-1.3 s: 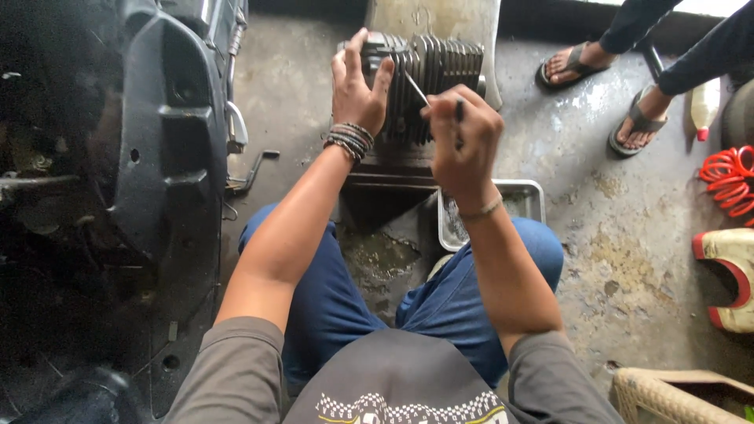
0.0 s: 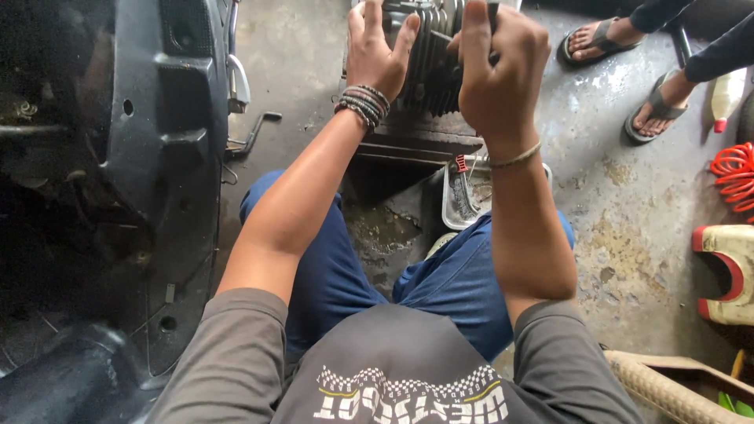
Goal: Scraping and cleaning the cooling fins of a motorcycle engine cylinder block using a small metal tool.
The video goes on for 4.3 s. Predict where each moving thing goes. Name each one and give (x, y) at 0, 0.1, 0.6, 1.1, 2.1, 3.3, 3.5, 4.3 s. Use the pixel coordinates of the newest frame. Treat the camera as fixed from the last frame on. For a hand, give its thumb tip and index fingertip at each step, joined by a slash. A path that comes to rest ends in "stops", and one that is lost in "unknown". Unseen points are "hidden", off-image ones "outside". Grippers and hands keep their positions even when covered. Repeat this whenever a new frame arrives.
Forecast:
finned metal engine cylinder block: (426, 53) (427, 53) (433, 51) (428, 51) (439, 52) (434, 52) (435, 52) (440, 61)
thin metal tool with black handle: (471, 45) (470, 47) (463, 68) (458, 50) (442, 85) (454, 98) (445, 112) (601, 65)
left hand: (414, 20)/outside (414, 21)/outside (413, 20)/outside (411, 18)/outside (409, 29)/outside (404, 30)/outside (405, 24)/outside (429, 50)/outside
right hand: (475, 4)/(459, 59) (475, 13)/(459, 61) (480, 45)/(462, 98) (461, 13)/(448, 59) (445, 84)/(431, 102) (454, 102)/(439, 114) (440, 118)/(432, 132) (616, 63)/(582, 59)

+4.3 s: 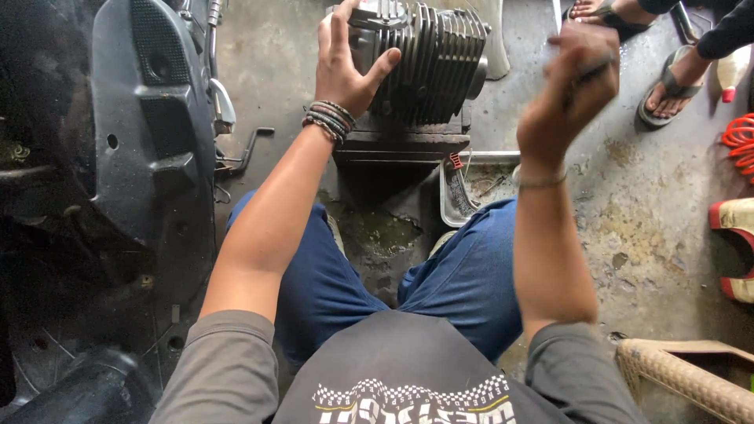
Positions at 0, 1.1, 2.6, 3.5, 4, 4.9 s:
finned metal engine cylinder block: (412, 61) (402, 71) (410, 76) (400, 78) stops
thin metal tool with black handle: (565, 53) (496, 65) (435, 126) (426, 118) (426, 126) (422, 127)
left hand: (399, 51)/outside (384, 104)/(338, 53) (384, 55)/(336, 19) (386, 58)/(355, 25) (387, 61)/(359, 23) (381, 65)/(359, 27)
right hand: (578, 50)/(547, 48) (476, 52)/(468, 57) (420, 162)/(417, 151) (419, 161)/(404, 142) (422, 162)/(409, 156) (415, 158)/(403, 158)

